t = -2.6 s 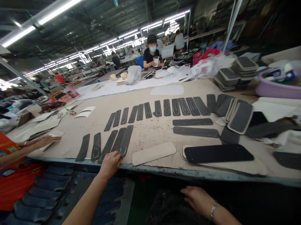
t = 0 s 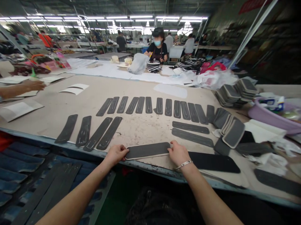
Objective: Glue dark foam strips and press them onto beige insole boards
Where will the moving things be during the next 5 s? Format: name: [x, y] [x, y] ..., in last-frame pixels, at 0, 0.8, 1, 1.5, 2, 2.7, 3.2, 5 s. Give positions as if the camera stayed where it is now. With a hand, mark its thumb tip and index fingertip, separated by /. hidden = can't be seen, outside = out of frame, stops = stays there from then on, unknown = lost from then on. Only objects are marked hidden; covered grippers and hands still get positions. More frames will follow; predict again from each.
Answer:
beige insole board: [148, 153] [148, 153] [148, 153] [148, 153] [148, 153] [148, 153] [148, 153] [153, 174]
dark foam strip: [148, 150] [147, 151] [146, 150] [148, 150] [148, 150] [147, 150] [148, 150] [152, 174]
right hand: [170, 149]/[171, 144] [170, 149]/[170, 142] [170, 149]/[170, 142] [170, 149]/[169, 143] [170, 149]/[169, 144] [170, 150]/[170, 147] [133, 162]/[138, 145] [181, 166]/[172, 160]

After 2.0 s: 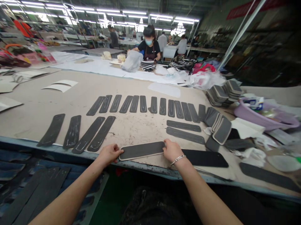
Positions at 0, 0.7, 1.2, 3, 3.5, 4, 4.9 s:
beige insole board: [142, 151] [142, 151] [142, 151] [146, 173] [169, 170] [186, 146] [225, 127]
dark foam strip: [142, 150] [142, 150] [142, 150] [144, 172] [167, 169] [184, 145] [225, 127]
beige insole board with black back: [203, 158] [203, 158] [203, 158] [203, 158] [203, 158] [203, 158] [195, 155]
right hand: [165, 148]/[164, 143] [165, 148]/[165, 146] [128, 163]/[133, 145] [176, 165]/[167, 159] [215, 154]/[202, 153] [258, 148]/[245, 146] [241, 152]/[239, 147]

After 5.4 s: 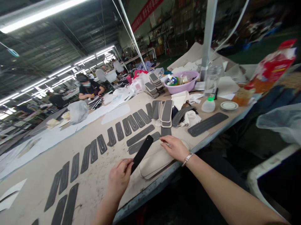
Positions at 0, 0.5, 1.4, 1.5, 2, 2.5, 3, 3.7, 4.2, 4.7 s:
beige insole board with black back: [142, 154] [127, 173] [121, 182] stops
dark foam strip: [139, 146] [139, 146] [142, 146] [138, 151] [120, 180] [102, 221] [109, 207] [120, 182] stops
left hand: [132, 163]/[133, 161] [120, 184]/[122, 177] [124, 157]/[125, 157] [118, 162]/[119, 163] [93, 208]/[94, 212] outside outside [99, 196]/[96, 198] stops
right hand: [163, 144]/[159, 140] [154, 157]/[150, 153] [156, 148]/[152, 141] [156, 146]/[154, 137] [144, 153]/[142, 151] [126, 168]/[125, 164] [128, 171]/[131, 176] [136, 166]/[138, 163] [137, 165]/[139, 164] [138, 165]/[139, 163]

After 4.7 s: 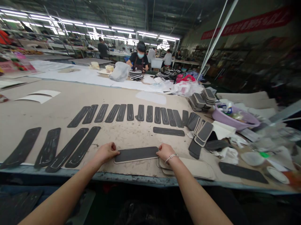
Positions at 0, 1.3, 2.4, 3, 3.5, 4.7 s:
beige insole board with black back: [136, 156] [136, 156] [136, 156] [136, 156] [135, 150] [153, 158]
dark foam strip: [136, 154] [140, 148] [139, 149] [137, 149] [135, 148] [153, 158]
left hand: [119, 152]/[115, 151] [121, 155]/[124, 153] [122, 156]/[123, 155] [122, 157]/[123, 155] [121, 150]/[117, 148] [141, 130]/[140, 126]
right hand: [159, 153]/[159, 151] [158, 147]/[160, 146] [158, 146]/[160, 142] [142, 155]/[150, 142] [143, 155]/[153, 143] [168, 169]/[167, 175]

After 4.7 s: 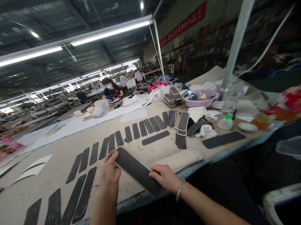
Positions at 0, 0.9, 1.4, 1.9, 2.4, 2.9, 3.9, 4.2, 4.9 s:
beige insole board with black back: [137, 171] [164, 162] [168, 152] [181, 119] stops
dark foam strip: [137, 171] [161, 163] [167, 153] [180, 119] stops
beige insole board: [178, 161] [178, 161] [178, 161] [175, 162] [171, 157] [157, 153] [160, 150] [157, 152] [157, 152]
dark foam strip: [156, 137] [156, 137] [156, 137] [156, 137] [156, 137] [156, 137] [154, 137] [153, 137] [153, 160]
left hand: [118, 153]/[115, 151] [150, 148]/[151, 144] [148, 144]/[152, 142] [164, 174]/[163, 162] [155, 166]/[155, 160] [143, 166]/[144, 162] [145, 144]/[144, 146] [141, 144]/[141, 145] [138, 163]/[137, 165]
right hand: [150, 173]/[152, 179] [181, 168]/[186, 173] [185, 153]/[188, 159] [182, 130]/[182, 128] [184, 148]/[181, 145] [170, 155]/[166, 148] [169, 151]/[167, 151] [172, 145]/[172, 138] [172, 145]/[171, 145]

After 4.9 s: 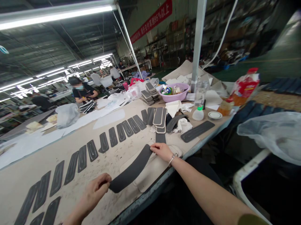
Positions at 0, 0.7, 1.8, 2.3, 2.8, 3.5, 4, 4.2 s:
dark foam strip: [132, 171] [136, 159] stops
left hand: [109, 184]/[109, 187] [119, 166]/[119, 169] [121, 168]/[120, 170] [122, 167]/[120, 170] [121, 168]/[119, 170] [123, 180]/[125, 174] stops
right hand: [151, 148]/[150, 149] [153, 144]/[154, 144] stops

